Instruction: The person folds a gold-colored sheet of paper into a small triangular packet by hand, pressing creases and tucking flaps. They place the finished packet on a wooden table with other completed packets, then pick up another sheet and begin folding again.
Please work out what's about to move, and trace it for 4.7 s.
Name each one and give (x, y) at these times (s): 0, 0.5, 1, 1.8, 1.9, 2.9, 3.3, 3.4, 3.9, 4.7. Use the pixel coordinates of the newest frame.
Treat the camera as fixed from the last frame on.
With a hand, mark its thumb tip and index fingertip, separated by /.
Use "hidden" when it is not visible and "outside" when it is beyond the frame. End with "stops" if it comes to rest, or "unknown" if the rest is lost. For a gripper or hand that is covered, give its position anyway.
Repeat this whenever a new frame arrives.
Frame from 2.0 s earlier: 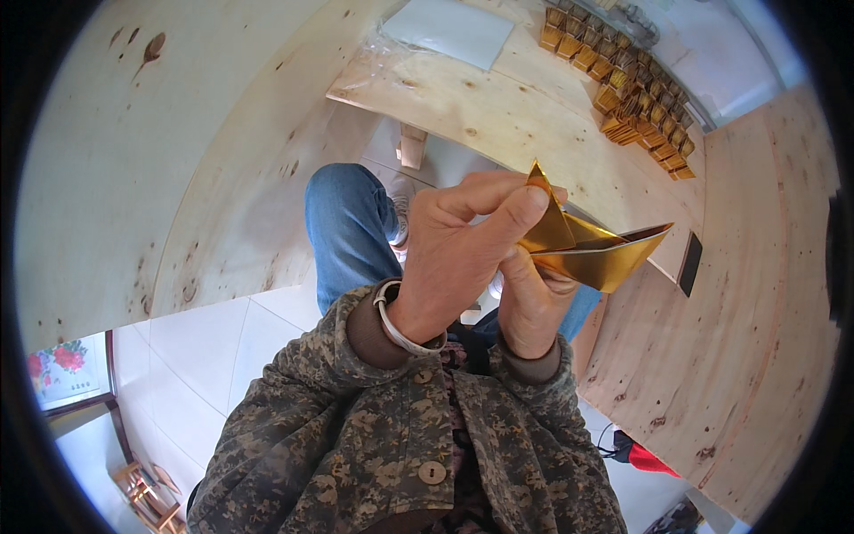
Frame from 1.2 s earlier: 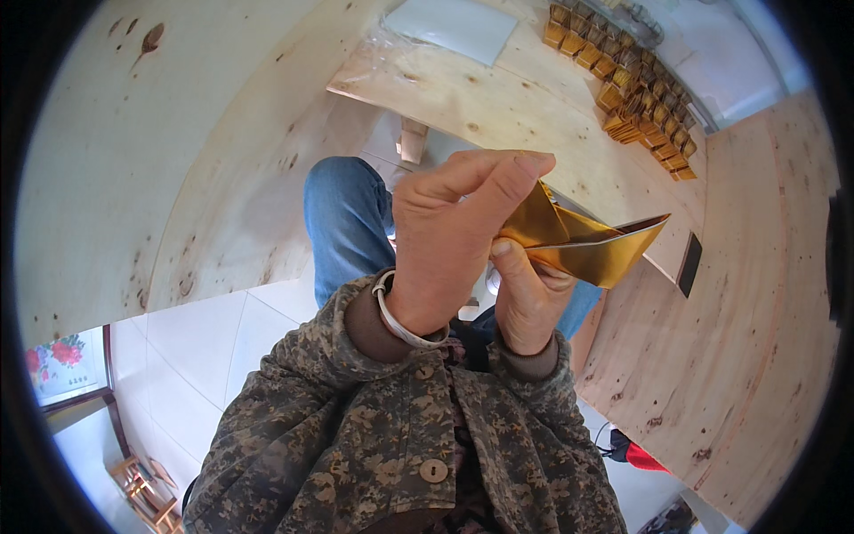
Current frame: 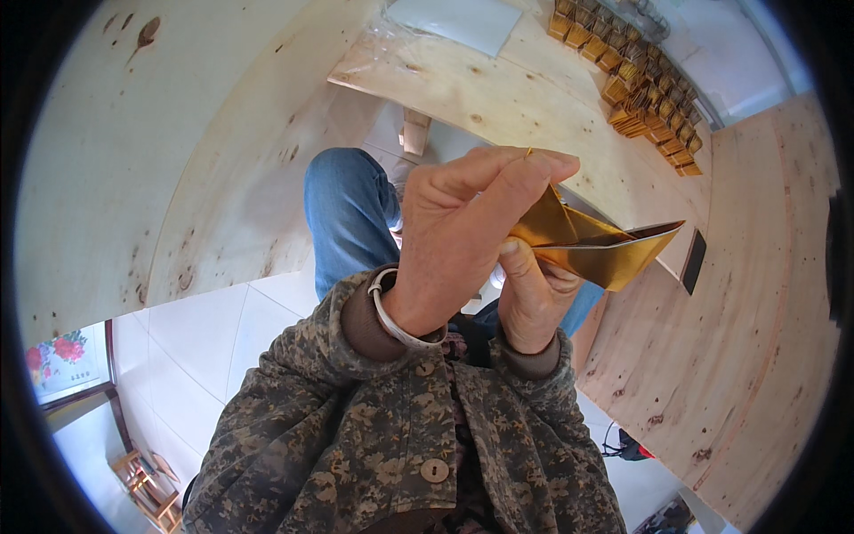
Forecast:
folded gold paper packet: (587, 240) (587, 236) (593, 226) (577, 172) (574, 166) (574, 176) (569, 171) (573, 176) (579, 181) (593, 176)
left hand: (525, 166)/(563, 168) (531, 152)/(570, 160) (550, 160)/(569, 174) (545, 168)/(544, 176) (538, 160)/(538, 168) (544, 178)/(543, 167) (537, 171)/(534, 158) (537, 174)/(534, 159) (542, 174)/(532, 143) (568, 181)/(544, 144)
right hand: (508, 243)/(520, 211) (509, 236)/(521, 212) (522, 227)/(529, 205) (517, 231)/(514, 200) (542, 228)/(533, 199) (594, 207)/(577, 193) (610, 210)/(590, 192) (622, 214)/(602, 194) (630, 220)/(610, 196) (634, 216)/(618, 202)

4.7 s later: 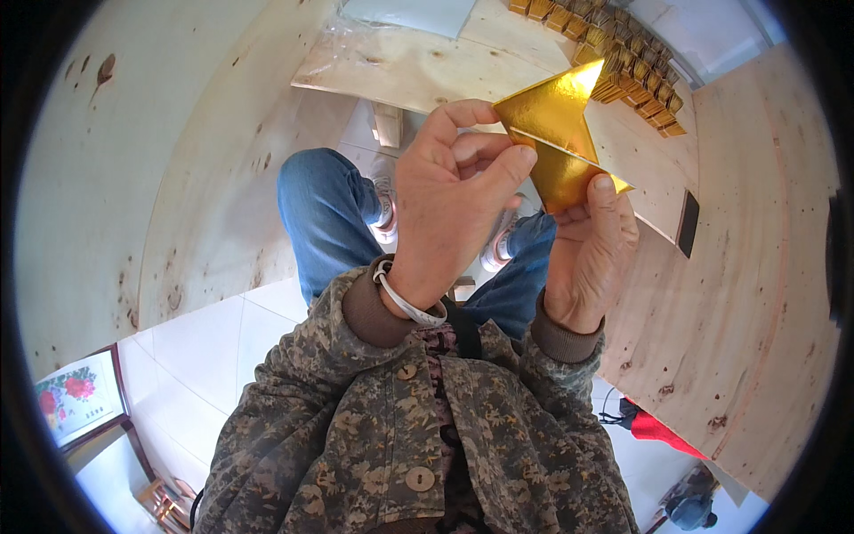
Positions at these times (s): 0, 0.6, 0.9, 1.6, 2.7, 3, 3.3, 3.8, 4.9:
folded gold paper packet: (558, 139) (552, 127) (549, 136) (518, 150) (538, 141) (531, 139) (522, 132) (531, 138) (518, 164)
left hand: (528, 147)/(501, 113) (513, 151)/(504, 127) (498, 148)/(500, 138) (466, 136)/(486, 127) (482, 189)/(497, 170) (499, 149)/(502, 141) (484, 140)/(491, 135) (493, 162)/(499, 156) (456, 167)/(498, 152)
right hand: (609, 176)/(591, 165) (538, 180)/(565, 146) (539, 182)/(563, 180) (548, 188)/(583, 161) (537, 195)/(527, 181) (532, 196)/(530, 180) (555, 186)/(566, 164) (522, 191)/(546, 165) (537, 200)/(555, 214)

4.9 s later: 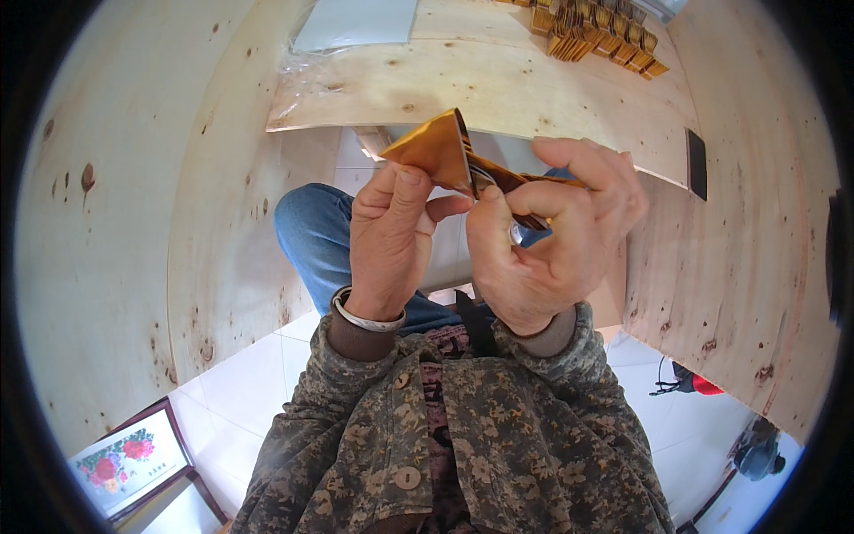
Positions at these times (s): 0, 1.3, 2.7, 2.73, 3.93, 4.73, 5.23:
folded gold paper packet: (456, 160) (477, 110) (482, 96) (482, 95) hidden (472, 93) (472, 98)
left hand: (397, 181)/(435, 154) (420, 138)/(409, 124) (478, 96)/(478, 69) (479, 96)/(478, 69) (473, 99)/(477, 69) (450, 116)/(475, 69) (454, 115)/(476, 69)
right hand: (489, 191)/(506, 202) (496, 79)/(484, 80) (491, 87)/(486, 65) (491, 87)/(486, 65) (454, 92)/(478, 63) (454, 101)/(478, 65) (449, 110)/(478, 64)

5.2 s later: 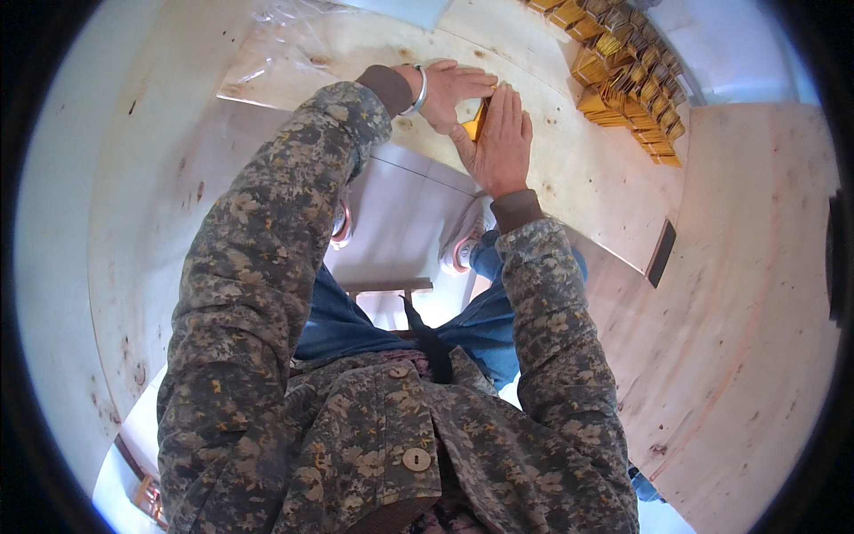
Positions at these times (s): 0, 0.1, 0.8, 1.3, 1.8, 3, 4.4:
folded gold paper packet: (478, 123) (478, 122) (489, 157) (494, 120) (488, 124) (481, 121) (593, 114)
left hand: (449, 133)/(494, 87) (453, 139)/(494, 87) (459, 166)/(482, 135) (468, 137)/(471, 102) (483, 129)/(492, 97) (447, 110)/(448, 80) (475, 74)/(473, 61)
right hand: (447, 129)/(501, 88) (447, 134)/(501, 89) (503, 173)/(510, 138) (520, 98)/(520, 88) (497, 112)/(505, 82) (463, 127)/(504, 93) (580, 122)/(578, 132)

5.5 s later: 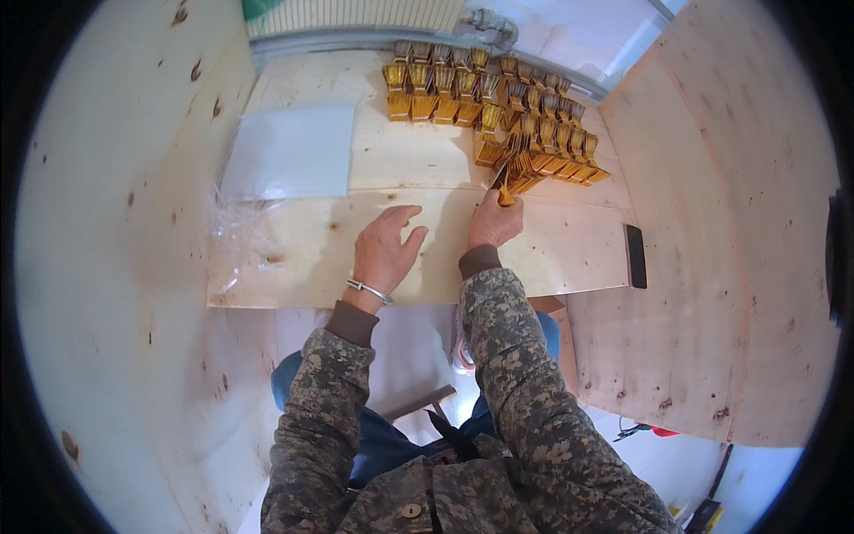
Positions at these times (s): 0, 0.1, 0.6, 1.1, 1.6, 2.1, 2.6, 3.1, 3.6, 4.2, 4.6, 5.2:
gold foil sheet with white back: (290, 154) (290, 154) (290, 154) (290, 154) (290, 154) (290, 154) (290, 154) (290, 151) (294, 150) (385, 225) (391, 248) (389, 249)
left hand: (421, 227)/(416, 211) (442, 221)/(438, 204) (510, 186)/(491, 171) (495, 193)/(476, 183) (401, 209)/(388, 180) (329, 207)/(325, 181) (317, 190)/(318, 180) (310, 184)/(307, 182) (307, 175)/(304, 173) (364, 280)/(363, 262) (334, 264)/(304, 230) (402, 271)/(372, 235)
right hand: (498, 188)/(501, 196) (496, 191)/(497, 200) (485, 192)/(489, 199) (491, 190)/(495, 201) (487, 187)/(486, 201) (400, 209)/(401, 211) (408, 215)/(409, 220) (404, 219)/(404, 222) (409, 219)/(415, 208) (442, 257)/(438, 252) (458, 230)/(459, 237) (458, 224)/(461, 229)

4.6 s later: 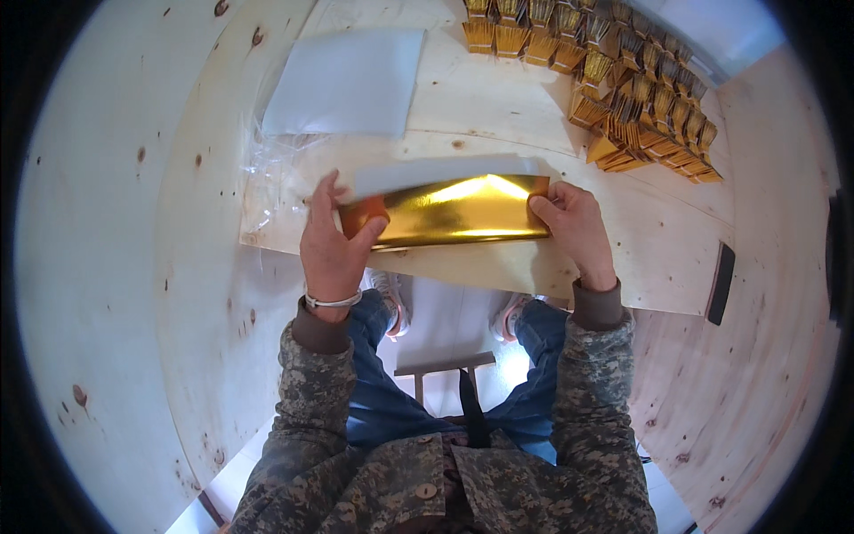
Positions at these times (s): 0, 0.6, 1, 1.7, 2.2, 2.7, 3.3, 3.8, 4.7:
gold foil sheet with white back: (447, 207) (444, 204) (472, 236) (482, 215) (492, 214) (495, 212) (500, 213) (512, 198) (498, 215)
left hand: (374, 217)/(341, 175) (454, 237)/(426, 188) (485, 284)/(459, 230) (480, 269)/(450, 222) (472, 277)/(430, 219) (468, 283)/(420, 216) (464, 279)/(416, 214) unknown
right hand: (534, 200)/(534, 207) (536, 192)/(539, 198) (566, 231)/(571, 232) (537, 249)/(550, 216) (529, 255)/(550, 217) (528, 244)/(550, 216) (529, 239)/(548, 213) stops

